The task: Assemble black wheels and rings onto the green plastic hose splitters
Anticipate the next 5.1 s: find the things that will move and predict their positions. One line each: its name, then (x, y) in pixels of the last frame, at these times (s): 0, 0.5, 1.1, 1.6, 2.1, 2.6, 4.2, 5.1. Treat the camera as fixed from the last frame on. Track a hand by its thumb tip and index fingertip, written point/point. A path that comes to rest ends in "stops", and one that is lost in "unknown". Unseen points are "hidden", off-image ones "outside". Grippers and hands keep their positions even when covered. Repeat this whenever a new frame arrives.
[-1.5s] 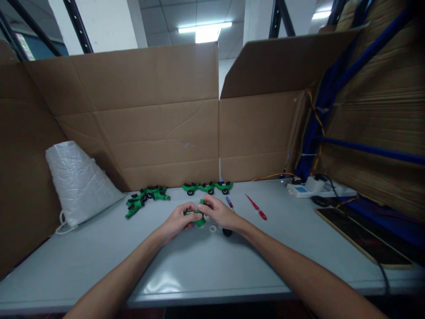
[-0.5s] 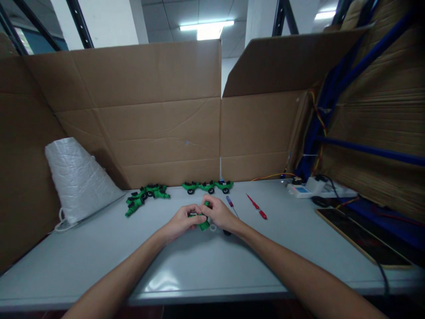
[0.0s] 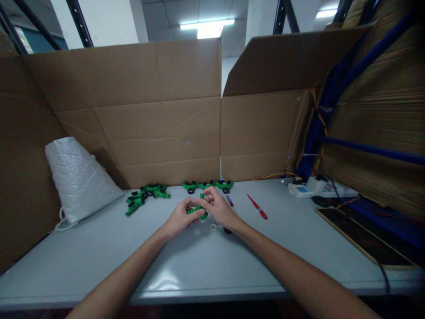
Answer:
left hand: (206, 212)/(201, 209) (203, 208)/(198, 201) (199, 204)/(196, 207) (197, 203)/(194, 209) (199, 210)/(199, 209) (198, 208)/(194, 210) (196, 203)/(196, 207) (202, 211)/(199, 208)
right hand: (199, 201)/(203, 198) (200, 202)/(204, 209) (202, 199)/(208, 210) (202, 200)/(206, 209) (202, 205)/(203, 212) (201, 203)/(206, 212) (199, 201)/(199, 199) unknown

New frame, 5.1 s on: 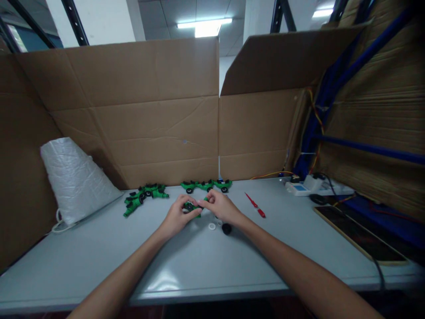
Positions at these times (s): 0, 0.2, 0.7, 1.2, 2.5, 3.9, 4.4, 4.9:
green plastic hose splitter: (195, 209) (195, 209) (198, 217) stops
left hand: (201, 211)/(197, 207) (201, 213)/(198, 211) (201, 214)/(200, 213) (196, 208)/(197, 209) (200, 211)/(203, 212) (191, 201)/(192, 203) (186, 197)/(188, 199) (187, 199)/(189, 200)

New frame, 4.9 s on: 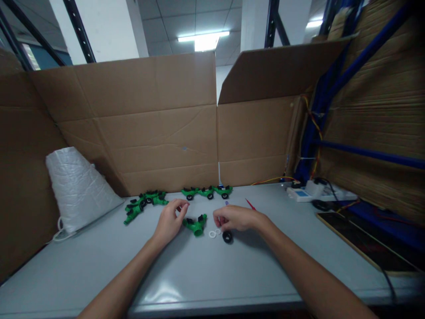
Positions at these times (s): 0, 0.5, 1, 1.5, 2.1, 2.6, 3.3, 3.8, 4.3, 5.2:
left hand: (187, 205)/(189, 207) (189, 207)/(192, 208) (194, 211)/(196, 212) (194, 211)/(196, 213) (194, 211)/(196, 213) (194, 212)/(197, 213) (195, 213)/(196, 216) stops
right hand: (223, 232)/(221, 229) (224, 232)/(223, 228) (225, 226)/(221, 228) (226, 230)/(223, 227) (224, 228)/(222, 228) (221, 229)/(218, 230) (214, 229)/(213, 232) (215, 230)/(213, 231) (215, 228)/(213, 231) (216, 222)/(213, 225)

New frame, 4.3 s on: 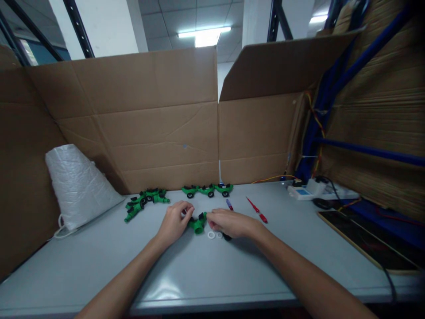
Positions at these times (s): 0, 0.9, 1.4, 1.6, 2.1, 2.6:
right hand: (215, 226)/(214, 229) (216, 220)/(214, 223) (218, 223)/(215, 224) (217, 227)/(213, 227) (215, 225)/(215, 228) (210, 207)/(208, 210)

